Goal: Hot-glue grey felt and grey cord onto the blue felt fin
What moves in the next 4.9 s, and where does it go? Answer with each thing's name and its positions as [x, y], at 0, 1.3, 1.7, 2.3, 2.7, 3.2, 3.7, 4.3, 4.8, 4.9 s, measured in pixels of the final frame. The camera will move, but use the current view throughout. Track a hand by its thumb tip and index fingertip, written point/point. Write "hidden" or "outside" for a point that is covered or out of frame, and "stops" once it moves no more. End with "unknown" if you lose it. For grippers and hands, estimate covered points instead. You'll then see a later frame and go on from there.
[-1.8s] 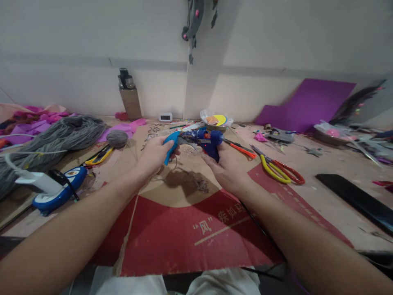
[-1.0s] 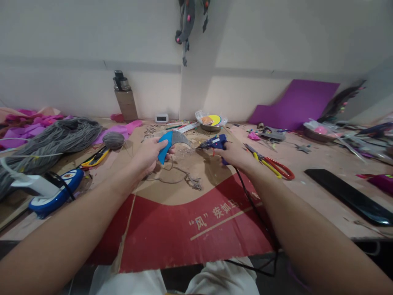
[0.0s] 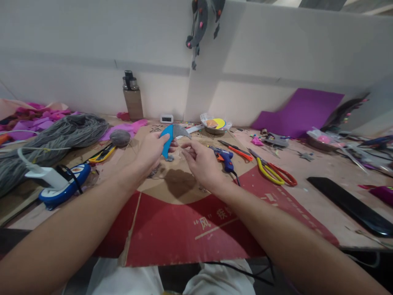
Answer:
blue crescent partly covered in grey: [171, 134] [190, 147] [192, 148] [193, 148] [193, 147] [194, 147] [193, 144] [192, 142] [193, 147] [193, 146]
loosely coiled length of grey yarn: [182, 149] [197, 145] [202, 145] [200, 142] [198, 142] [201, 140] [202, 137] [202, 134] [200, 138] [201, 138]
left hand: [171, 136]/[174, 138] [187, 155]/[188, 158] [188, 156]/[189, 160] [191, 155]/[189, 156] [191, 156]/[190, 154] [191, 153]/[192, 149] [190, 151]/[190, 149] [190, 148]/[189, 147] [190, 154]/[190, 154] [190, 153]/[190, 153]
right hand: [185, 151]/[181, 147] [198, 140]/[196, 143] [201, 137]/[200, 141] [200, 137]/[202, 141] [199, 137]/[201, 142] [200, 142]/[201, 146] [202, 136]/[206, 140] [205, 129]/[199, 136] [200, 135]/[201, 139] [200, 135]/[201, 140]

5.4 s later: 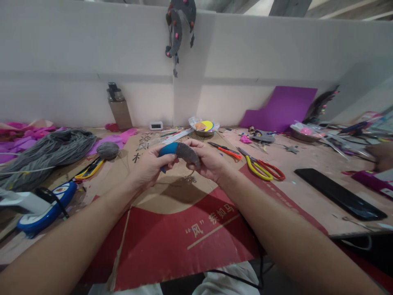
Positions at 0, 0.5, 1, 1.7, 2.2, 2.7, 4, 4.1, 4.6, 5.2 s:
blue crescent partly covered in grey: [177, 149] [175, 146] [170, 157] [170, 158] [168, 157] [169, 156] [169, 149] stops
left hand: [177, 157]/[176, 154] [178, 152]/[175, 152] [173, 145]/[171, 147] [174, 146]/[170, 151] [163, 134]/[168, 146] [169, 139]/[173, 150] [178, 156]/[174, 153] [177, 155]/[174, 152] [177, 155]/[174, 150] [166, 144]/[171, 150]
right hand: [183, 152]/[185, 148] [180, 145]/[185, 153] [178, 151]/[181, 157] [176, 153]/[179, 159] [176, 153]/[178, 159] [177, 152]/[183, 159] [177, 150]/[185, 158] [176, 150]/[185, 157] [179, 148]/[186, 156] [180, 156]/[172, 150]

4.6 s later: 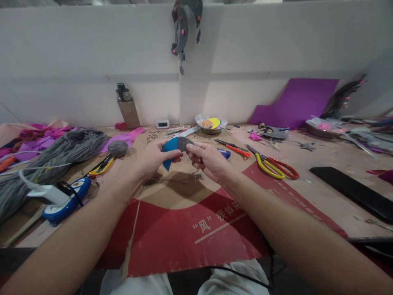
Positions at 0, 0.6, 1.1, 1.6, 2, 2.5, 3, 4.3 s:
blue crescent partly covered in grey: [176, 144] [179, 144] [176, 143] [177, 145] [169, 144] [124, 127] [135, 129] [147, 131]
blue hot glue gun: [225, 153] [225, 153] [225, 153] [225, 153] [225, 153] [225, 153] [225, 153] [218, 143]
loosely coiled length of grey yarn: [178, 172] [178, 172] [178, 172] [178, 172] [181, 154] [144, 165] [145, 171] [145, 171]
left hand: [184, 151]/[180, 147] [173, 141]/[178, 147] [179, 146]/[178, 152] [182, 152]/[181, 152] [174, 147]/[171, 147] [134, 130]/[129, 129] [143, 132]/[139, 131] [153, 134]/[150, 133]
right hand: [186, 145]/[193, 153] [187, 152]/[178, 147] [185, 151]/[180, 146] [187, 149]/[186, 150] [185, 153]/[185, 154] [202, 144]/[203, 152] [194, 162]/[195, 168] [219, 156]/[223, 153]

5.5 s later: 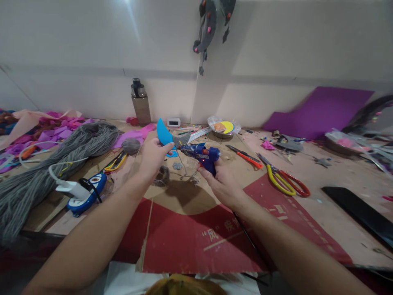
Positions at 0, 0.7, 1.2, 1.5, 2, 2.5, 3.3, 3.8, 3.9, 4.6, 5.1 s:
blue crescent partly covered in grey: [170, 138] [172, 139] [172, 139] [173, 139] [173, 139] [174, 140] [176, 142] [178, 143] [178, 143] [177, 143] [175, 140]
blue hot glue gun: [204, 154] [204, 154] [204, 155] [205, 154] [205, 155] [206, 154] [209, 153] [212, 152] [212, 152] [211, 153] [208, 156]
left hand: [174, 144]/[171, 145] [175, 145]/[174, 146] [174, 143]/[174, 145] [175, 144]/[175, 147] [175, 144]/[174, 146] [175, 144]/[175, 147] [180, 147]/[179, 151] [180, 148]/[179, 152] [180, 149]/[180, 152] [180, 148]/[179, 152] [176, 144]/[175, 148]
right hand: [199, 166]/[197, 156] [200, 165]/[198, 154] [200, 166]/[198, 155] [201, 166]/[199, 154] [200, 167]/[199, 155] [201, 166]/[199, 154] [204, 164]/[202, 153] [204, 162]/[203, 150] [205, 162]/[204, 151] [204, 163]/[203, 151] [203, 167]/[200, 155]

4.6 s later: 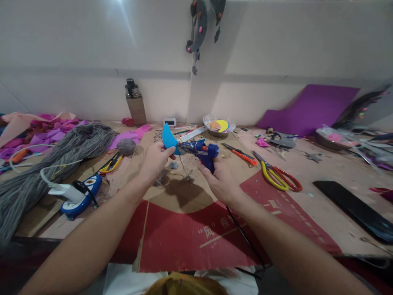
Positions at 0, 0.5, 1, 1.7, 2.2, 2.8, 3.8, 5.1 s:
blue crescent partly covered in grey: [172, 143] [170, 140] [163, 137] [161, 133] [166, 139] [175, 147] [182, 152] [184, 151]
blue hot glue gun: [204, 152] [201, 154] [211, 156] [227, 159] stops
left hand: [175, 148]/[174, 152] [170, 144]/[170, 148] [165, 140]/[163, 143] [163, 135]/[160, 137] [167, 142]/[166, 146] [178, 150]/[176, 154] [183, 155]/[182, 159] [187, 164]/[185, 157]

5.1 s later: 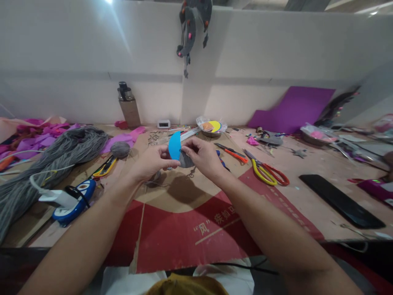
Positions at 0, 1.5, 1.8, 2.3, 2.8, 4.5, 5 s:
blue crescent partly covered in grey: [178, 152] [183, 151] [188, 137] [179, 146] [174, 152] hidden hidden
loosely coiled length of grey yarn: [155, 179] [163, 186] [163, 186] [163, 186] [163, 186] hidden [163, 235]
left hand: [181, 164]/[179, 158] [182, 159]/[183, 150] [174, 146]/[182, 157] [172, 143]/[171, 145] [171, 142]/[170, 145] unknown
right hand: [183, 147]/[183, 150] [187, 149]/[183, 149] [190, 141]/[191, 144] [182, 147]/[186, 153] [177, 152]/[183, 157] unknown

